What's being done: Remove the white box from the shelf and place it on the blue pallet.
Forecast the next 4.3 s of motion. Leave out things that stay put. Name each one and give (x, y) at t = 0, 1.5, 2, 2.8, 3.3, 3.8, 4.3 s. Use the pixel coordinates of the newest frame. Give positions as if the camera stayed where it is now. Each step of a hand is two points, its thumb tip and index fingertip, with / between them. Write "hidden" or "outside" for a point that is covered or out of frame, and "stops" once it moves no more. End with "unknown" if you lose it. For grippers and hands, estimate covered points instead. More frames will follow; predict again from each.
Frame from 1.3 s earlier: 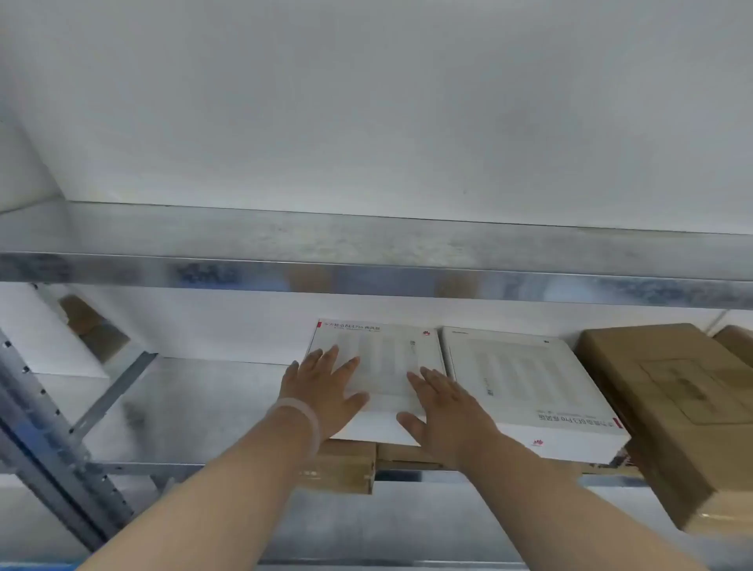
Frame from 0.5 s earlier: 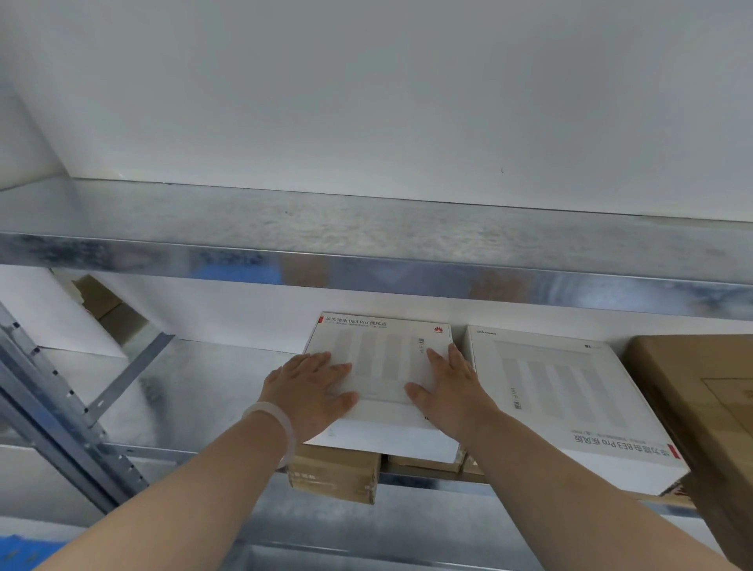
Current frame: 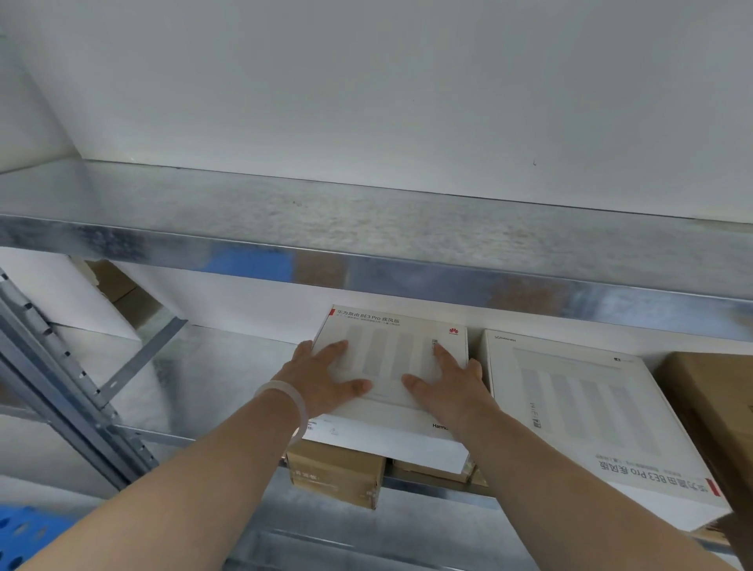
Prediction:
white router box: (388, 379) outside outside outside outside stops
left hand: (368, 382)/(342, 341) outside unknown
right hand: (403, 370)/(437, 340) outside outside outside outside outside (430, 504)/(459, 416)

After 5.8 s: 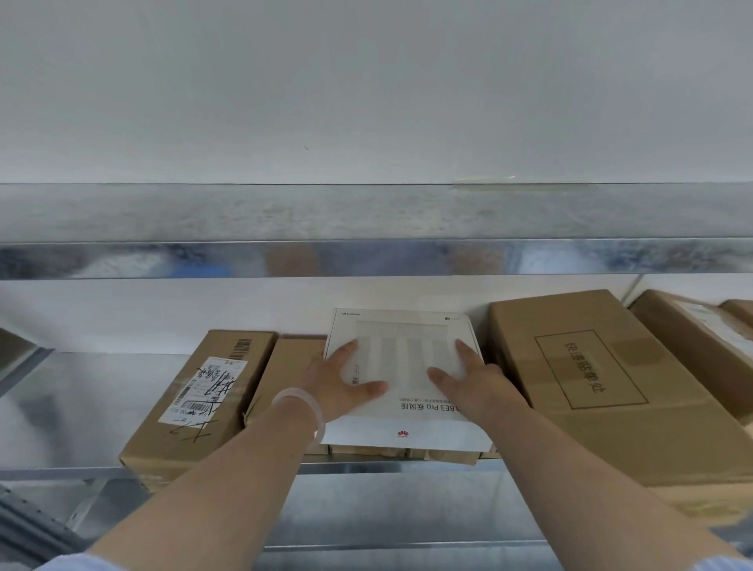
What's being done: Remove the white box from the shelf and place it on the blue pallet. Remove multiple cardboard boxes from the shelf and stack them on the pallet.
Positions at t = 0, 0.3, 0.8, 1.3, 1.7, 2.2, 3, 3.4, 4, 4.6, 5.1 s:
white router box: (404, 374) (391, 383) (140, 465) hidden hidden hidden hidden hidden hidden hidden hidden
large cardboard box with printed rectangle: (606, 389) (606, 389) (606, 389) (606, 389) (606, 389) (606, 389) (606, 389) (606, 389) (606, 389) (606, 389) (576, 394)
left hand: (384, 384)/(352, 341) (367, 384)/(335, 341) (161, 455)/(107, 400) outside unknown
right hand: (430, 369)/(457, 340) (418, 367)/(447, 335) (222, 412)/(269, 346) outside unknown

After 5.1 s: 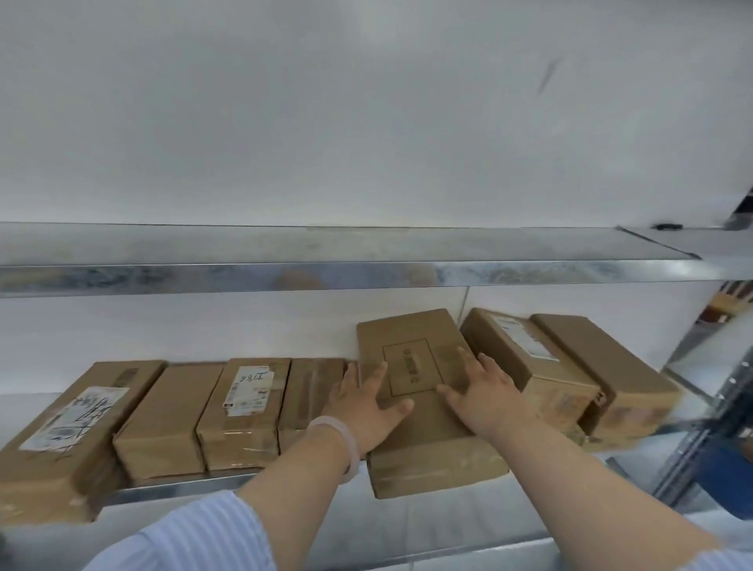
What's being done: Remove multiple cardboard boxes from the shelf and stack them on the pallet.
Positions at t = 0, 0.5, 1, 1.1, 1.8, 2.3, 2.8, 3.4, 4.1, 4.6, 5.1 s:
large cardboard box with printed rectangle: (421, 394) (419, 398) (261, 431) (188, 452) outside hidden outside outside outside outside outside
left hand: (412, 398)/(383, 359) (407, 407)/(371, 365) (235, 445)/(197, 383) (163, 472)/(124, 402) outside unknown
right hand: (438, 381)/(461, 344) (435, 390)/(460, 349) (294, 419)/(326, 358) (231, 433)/(271, 368) outside outside outside outside outside outside outside

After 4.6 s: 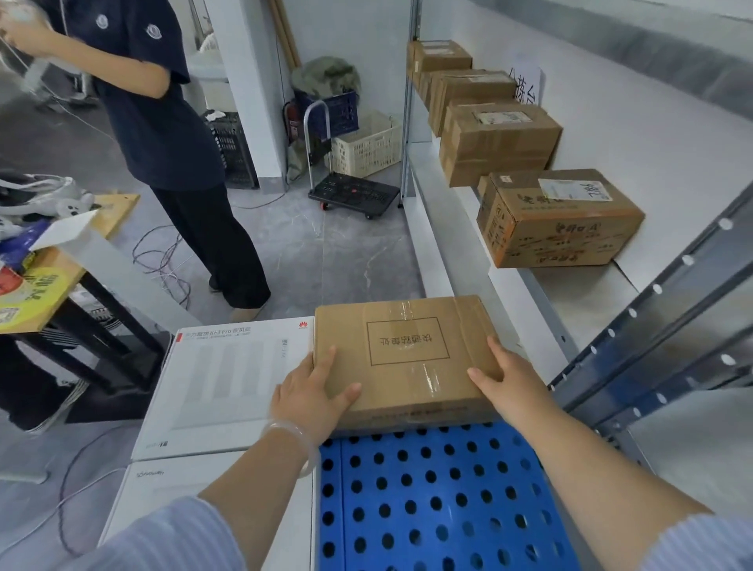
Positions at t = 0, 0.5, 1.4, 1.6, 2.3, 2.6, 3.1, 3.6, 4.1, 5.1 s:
left hand: (356, 381)/(329, 342) (430, 432)/(405, 364) unknown
right hand: (468, 365)/(491, 330) (479, 447)/(514, 368) unknown

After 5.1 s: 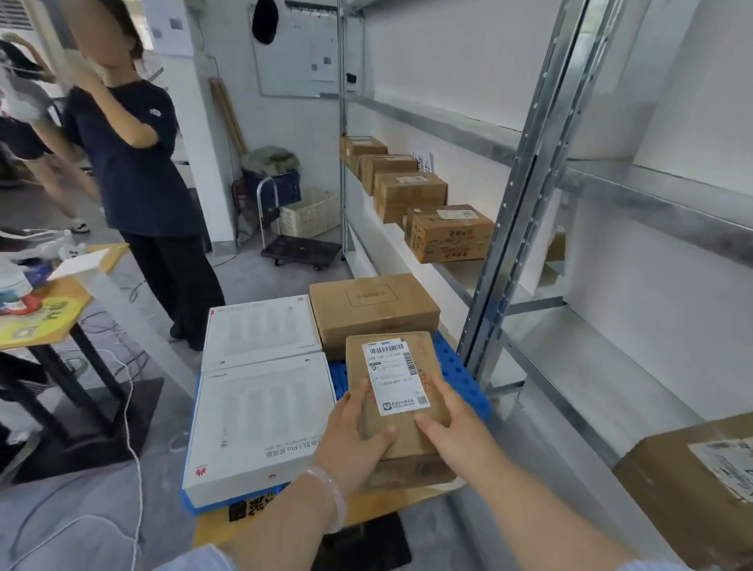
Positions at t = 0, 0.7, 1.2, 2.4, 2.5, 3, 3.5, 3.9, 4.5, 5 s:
small cardboard box with white shipping label: (397, 400) (369, 381) (371, 376) (379, 388) stops
left hand: (397, 423)/(366, 373) (373, 390)/(343, 362) (376, 382)/(350, 351) outside unknown
right hand: (414, 411)/(432, 367) (388, 390)/(396, 349) (393, 384)/(402, 345) unknown

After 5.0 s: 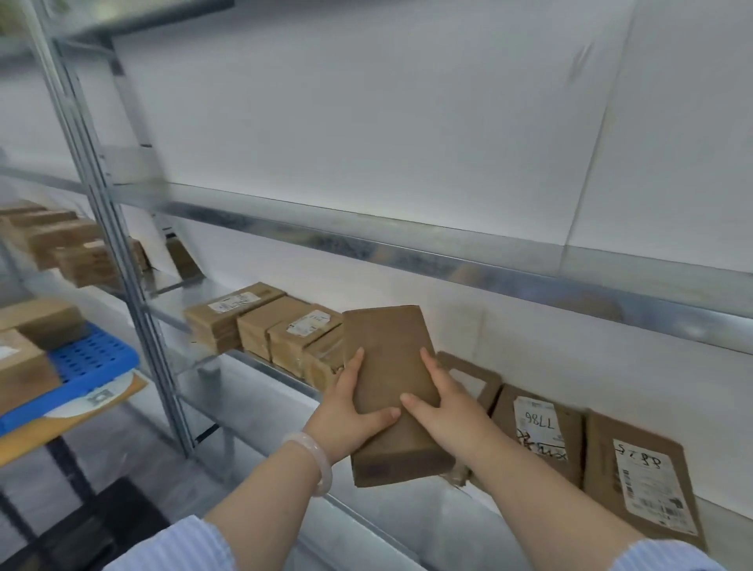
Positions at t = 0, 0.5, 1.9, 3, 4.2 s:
plain brown cardboard box: (394, 389) (147, 396) (74, 320) (70, 337) (69, 335)
left hand: (399, 407)/(361, 344) (123, 413)/(85, 356) (73, 315)/(37, 303) (63, 342)/(44, 337) (185, 296)/(191, 280)
right hand: (399, 390)/(423, 342) (131, 393)/(167, 345) (76, 305)/(86, 287) (81, 332)/(84, 316) (185, 297)/(200, 276)

